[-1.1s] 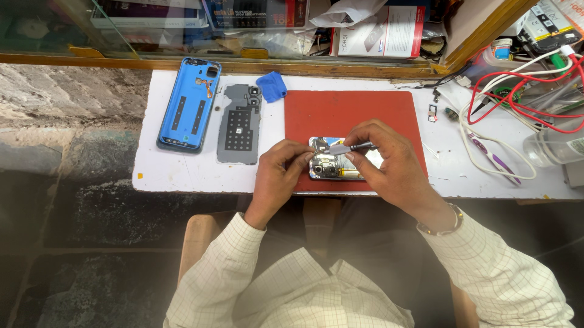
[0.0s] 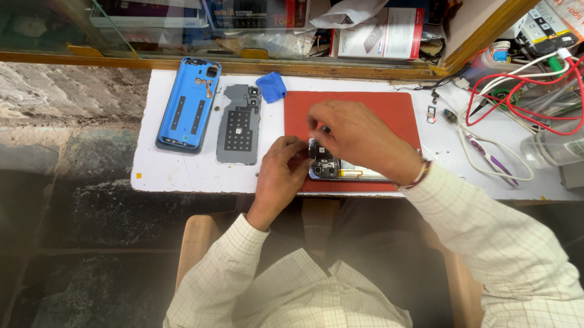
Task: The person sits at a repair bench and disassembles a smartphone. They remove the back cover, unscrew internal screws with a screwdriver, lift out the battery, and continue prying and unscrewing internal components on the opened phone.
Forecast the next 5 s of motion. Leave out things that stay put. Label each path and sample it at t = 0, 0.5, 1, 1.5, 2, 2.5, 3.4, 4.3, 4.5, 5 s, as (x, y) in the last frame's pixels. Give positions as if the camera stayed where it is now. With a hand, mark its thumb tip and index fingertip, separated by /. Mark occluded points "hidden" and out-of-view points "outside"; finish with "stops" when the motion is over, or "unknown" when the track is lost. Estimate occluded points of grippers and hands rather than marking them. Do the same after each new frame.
grey precision screwdriver: (322, 131) (321, 130) (321, 134) (335, 146) (339, 147) (337, 131) (320, 126) (337, 137) (340, 143) (364, 139)
right hand: (315, 137)/(317, 123) (312, 135)/(314, 117) (318, 138)/(317, 121) (340, 152)/(336, 142) (342, 154)/(341, 142) (338, 137)/(340, 124) (310, 128)/(313, 112) (340, 144)/(335, 135) (340, 151)/(339, 140) (366, 147)/(368, 134)

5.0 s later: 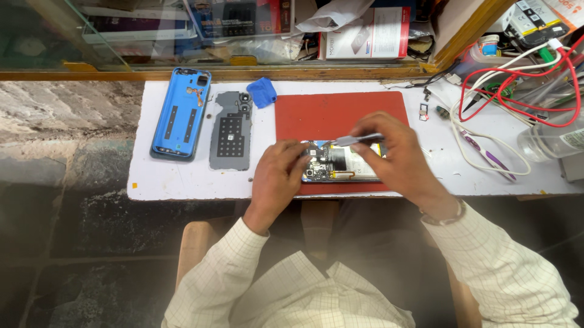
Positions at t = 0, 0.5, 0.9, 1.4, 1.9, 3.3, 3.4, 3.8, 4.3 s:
grey precision screwdriver: (354, 139) (423, 148) (409, 150) (353, 137) (349, 135) (330, 133) stops
left hand: (308, 157)/(309, 146) (309, 148)/(308, 150) (315, 141)/(313, 137) (315, 139)/(313, 136) (318, 139)/(315, 136) (315, 144)/(316, 135) (312, 150)/(314, 139) stops
right hand: (357, 147)/(358, 135) (421, 156)/(426, 143) (407, 158)/(412, 144) (354, 143)/(356, 130) (349, 140)/(349, 123) (327, 127)/(332, 119) (329, 129)/(332, 120) (330, 132)/(335, 121) (329, 137)/(330, 120)

